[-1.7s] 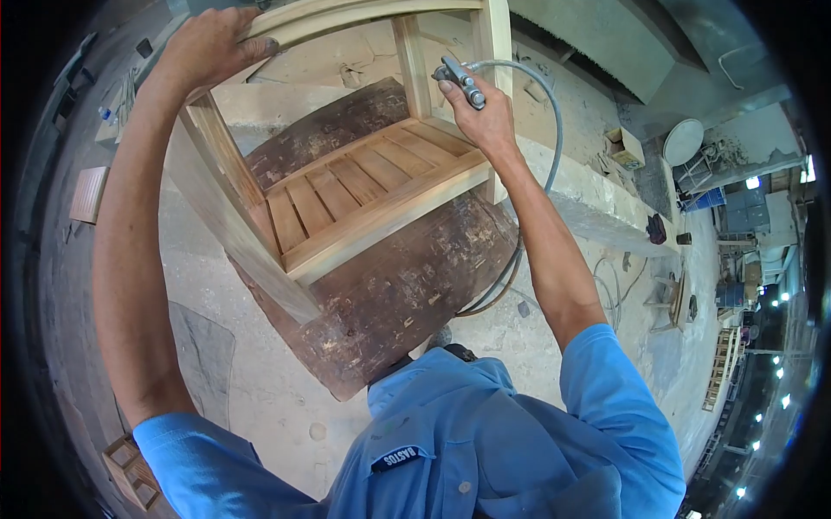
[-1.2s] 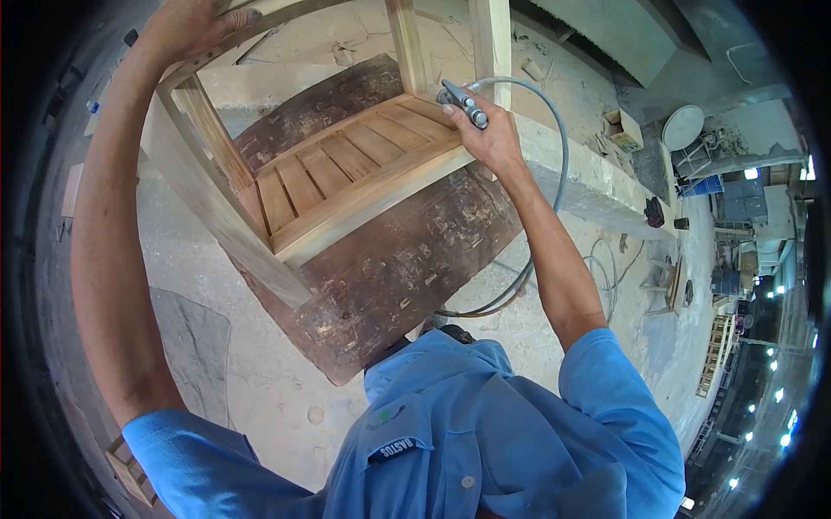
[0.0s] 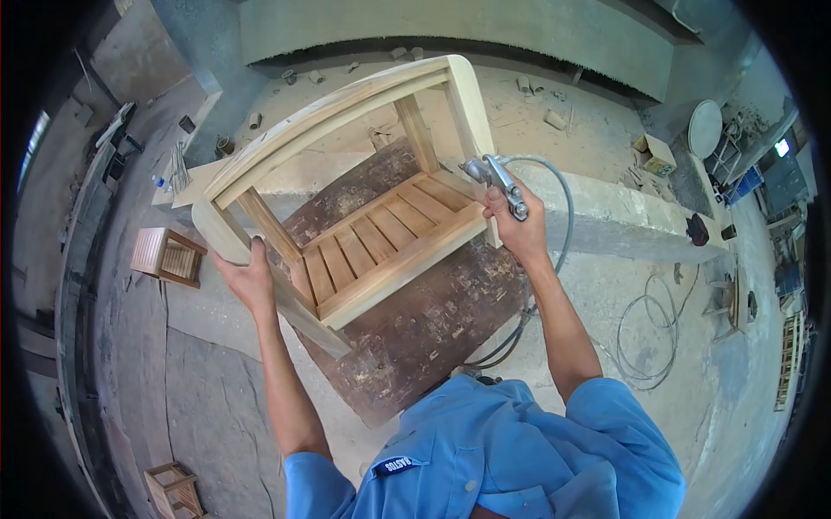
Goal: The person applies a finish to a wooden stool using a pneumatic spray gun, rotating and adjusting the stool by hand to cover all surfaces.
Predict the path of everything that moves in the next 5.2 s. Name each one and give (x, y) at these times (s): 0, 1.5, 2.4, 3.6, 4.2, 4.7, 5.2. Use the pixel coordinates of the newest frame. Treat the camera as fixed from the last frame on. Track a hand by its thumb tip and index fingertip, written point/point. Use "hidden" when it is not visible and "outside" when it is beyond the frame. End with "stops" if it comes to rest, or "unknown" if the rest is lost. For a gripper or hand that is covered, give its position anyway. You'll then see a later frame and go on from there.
slatted wooden stool: (357, 195) (369, 200) (362, 206) (374, 226) (397, 246) (410, 255) (410, 255)
metal spray gun with hose: (499, 184) (603, 243) (613, 287) (575, 300) (486, 451) (452, 474) (457, 437)
left hand: (253, 238)/(218, 237) (253, 239)/(227, 237) (252, 240)/(225, 236) (299, 317)/(264, 320) (345, 381)/(308, 361) (355, 452)/(341, 443) outside
right hand: (486, 190)/(491, 170) (591, 259)/(599, 220) (600, 299)/(607, 270) (592, 324)/(559, 277) (483, 473)/(476, 433) (449, 483)/(441, 469) (453, 448)/(445, 429)

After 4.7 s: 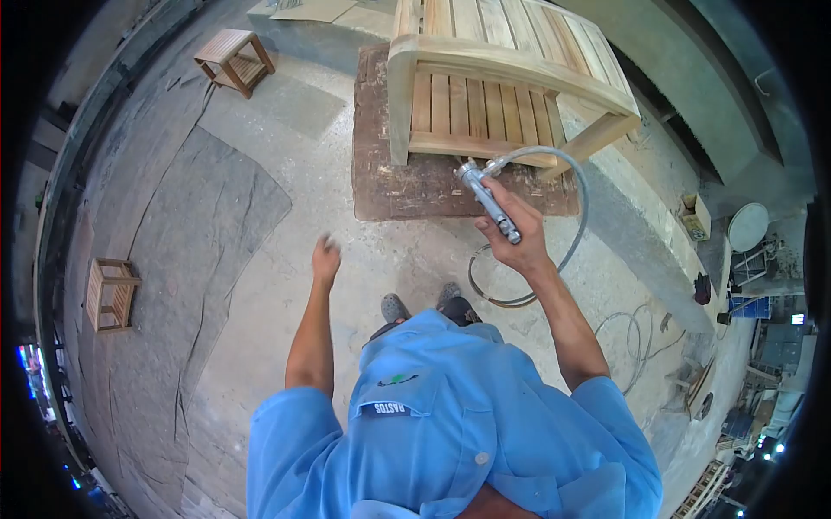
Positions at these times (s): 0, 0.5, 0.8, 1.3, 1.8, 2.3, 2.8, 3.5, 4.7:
slatted wooden stool: (500, 80) (500, 80) (500, 80) (500, 80) (500, 80) (500, 80) (500, 80) (490, 88) (465, 37)
metal spray gun with hose: (488, 199) (471, 234) (475, 229) (478, 234) (434, 245) (463, 231) (522, 199) (550, 264) (495, 152)
left hand: (337, 249)/(327, 235) (369, 414)/(368, 414) (345, 386)/(337, 380) (320, 390)/(315, 385) (315, 420)/(310, 416) (313, 407)/(308, 401) (330, 354)/(325, 352) (401, 72)/(393, 72) outside
right hand: (473, 220)/(485, 178) (461, 245)/(464, 218) (461, 243)/(469, 211) (456, 250)/(481, 204) (420, 253)/(432, 227) (445, 241)/(461, 210) (504, 224)/(523, 176) (542, 270)/(551, 249) (480, 156)/(500, 141)

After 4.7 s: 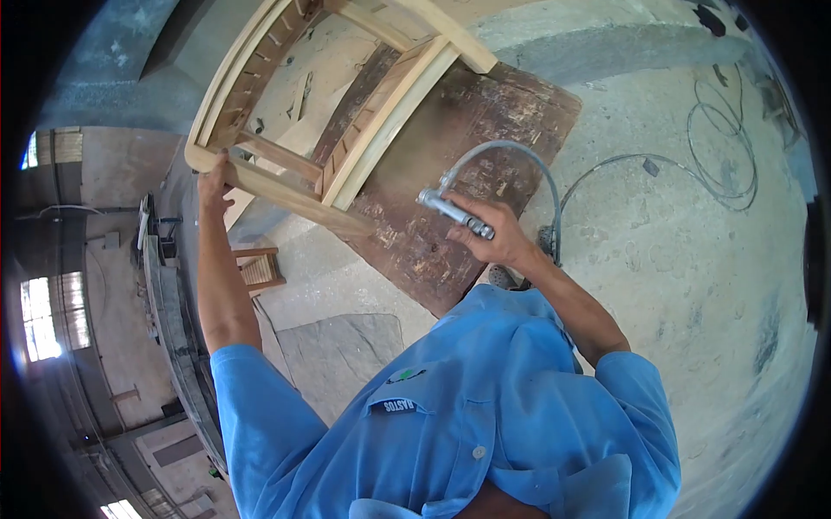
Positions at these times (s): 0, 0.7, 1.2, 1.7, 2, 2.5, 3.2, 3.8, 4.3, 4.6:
slatted wooden stool: (325, 110) (324, 96) (323, 108) (316, 107) (314, 102) (319, 89) (320, 117) (314, 118) (332, 122) (349, 139)
metal spray gun with hose: (454, 213) (533, 141) (450, 235) (411, 203) (419, 197) (474, 125) (441, 181) (283, 186) (449, 93) (501, 196)
left hand: (226, 149)/(217, 160) (223, 150)/(215, 161) (223, 149)/(217, 162) (219, 148)/(217, 162) (218, 147)/(216, 159) (216, 145)/(212, 156) (211, 164)/(203, 167) (212, 181)/(205, 184) (229, 195)/(217, 195) (257, 223)/(240, 221)
right hand: (449, 235)/(447, 196) (519, 154)/(526, 126) (447, 258)/(438, 219) (406, 218)/(404, 197) (413, 206)/(415, 190) (461, 130)/(476, 116) (434, 189)/(440, 169) (290, 213)/(277, 166) (428, 121)/(447, 83) (488, 209)/(499, 177)

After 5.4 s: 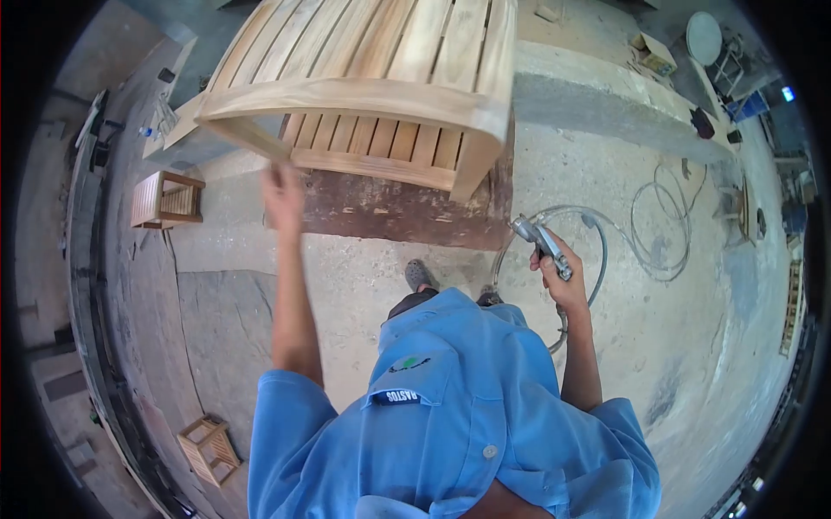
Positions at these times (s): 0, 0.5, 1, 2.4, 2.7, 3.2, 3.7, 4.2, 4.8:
slatted wooden stool: (370, 84) (360, 94) (351, 93) stops
metal spray gun with hose: (541, 244) (585, 262) (593, 296) (477, 368) (479, 349) (587, 283) (602, 263) (545, 235) (585, 209)
worn brown turntable board: (396, 179) (396, 150) (390, 152) stops
left hand: (290, 163)/(277, 158) (369, 190)/(358, 175) (408, 268)/(399, 257) (406, 429)/(405, 425) (389, 426)/(388, 421) (399, 416)/(399, 410) (396, 409)/(394, 405) (398, 412)/(395, 408) (405, 405)/(401, 401)
right hand: (542, 257)/(538, 227) (586, 278)/(576, 238) (584, 324)/(588, 273) (461, 387)/(469, 347) (466, 369)/(479, 323) (567, 307)/(585, 253) (585, 290)/(603, 232) (534, 245)/(543, 218) (574, 224)/(580, 187)

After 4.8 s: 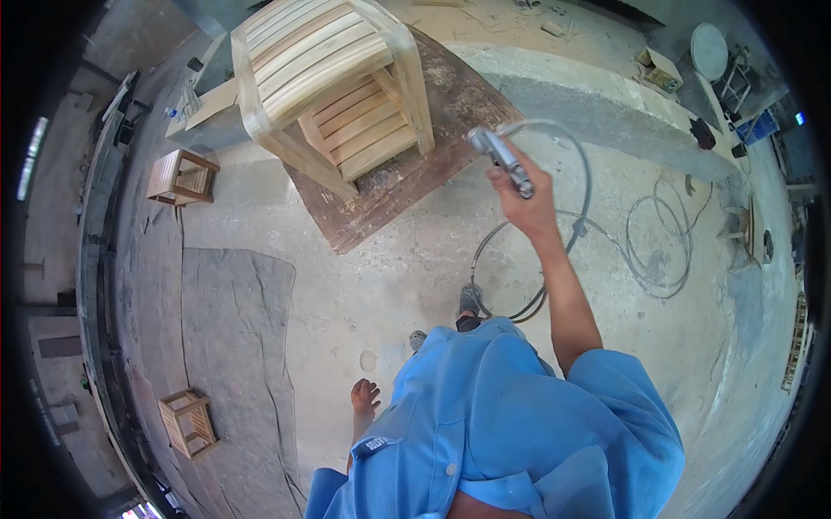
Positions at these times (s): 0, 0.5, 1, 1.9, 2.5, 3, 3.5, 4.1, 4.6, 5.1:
slatted wooden stool: (335, 88) (335, 88) (335, 88) (330, 78) (325, 66) (327, 64) (332, 61) (329, 64) stops
metal spray gun with hose: (501, 160) (499, 143) (460, 102) (400, 128) (369, 14) (239, 61) outside (292, 13) (262, 8) outside
left hand: (366, 379)/(365, 377) (362, 319)/(359, 319) (330, 282)/(332, 281) (284, 145)/(269, 135) (295, 138)/(277, 128) (305, 142)/(286, 132) (303, 143)/(284, 130) (303, 143)/(282, 122) stops
right hand: (487, 171)/(498, 142) (484, 169)/(493, 123) (441, 119)/(463, 88) (384, 151)/(406, 117) (347, 19)/(379, 12) (219, 81)/(254, 53) outside/(352, 6) (265, 24)/(311, 19) (237, 15)/(282, 11) outside/(258, 8)

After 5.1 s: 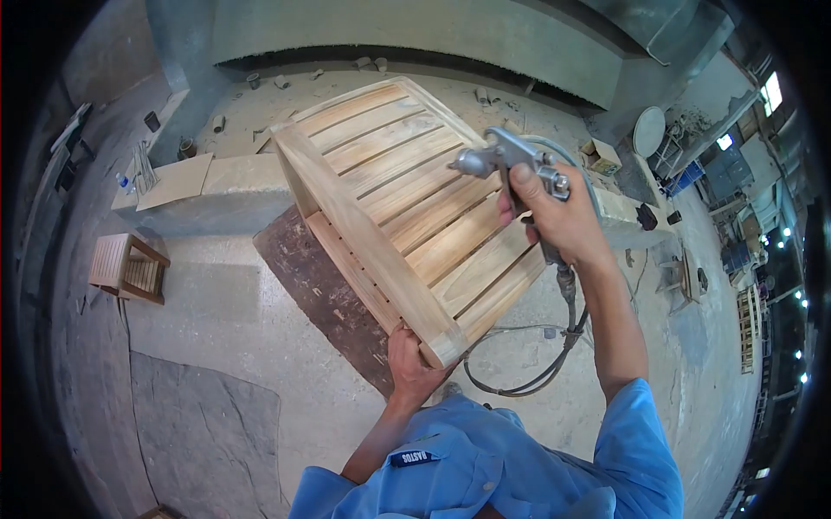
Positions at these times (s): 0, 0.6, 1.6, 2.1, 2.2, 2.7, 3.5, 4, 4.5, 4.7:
slatted wooden stool: (405, 214) (412, 211) (404, 203) (368, 151) (365, 148) (362, 126) (366, 112) (362, 119) (358, 111) (357, 109)
metal spray gun with hose: (513, 162) (561, 159) (622, 314) (561, 314) (540, 319) (535, 260) (460, 71) (461, 108) (464, 106) (465, 80)
worn brown turntable board: (383, 272) (383, 272) (464, 289) (399, 270) stops
left hand: (453, 351)/(426, 326) (447, 351)/(421, 325) (323, 205)/(303, 197) (299, 67)/(275, 91) (296, 61)/(274, 85) (306, 47)/(259, 57) (312, 49)/(285, 57) (315, 48)/(286, 56) (314, 37)/(285, 45) (311, 35)/(283, 44)
right hand: (511, 165)/(508, 190) (557, 156)/(548, 174) (626, 329)/(615, 298) (550, 338)/(559, 300) (533, 344)/(541, 301) (531, 273)/(530, 250) (456, 73)/(451, 70) (457, 108)/(453, 109) (461, 107)/(456, 107) (460, 81)/(455, 80)

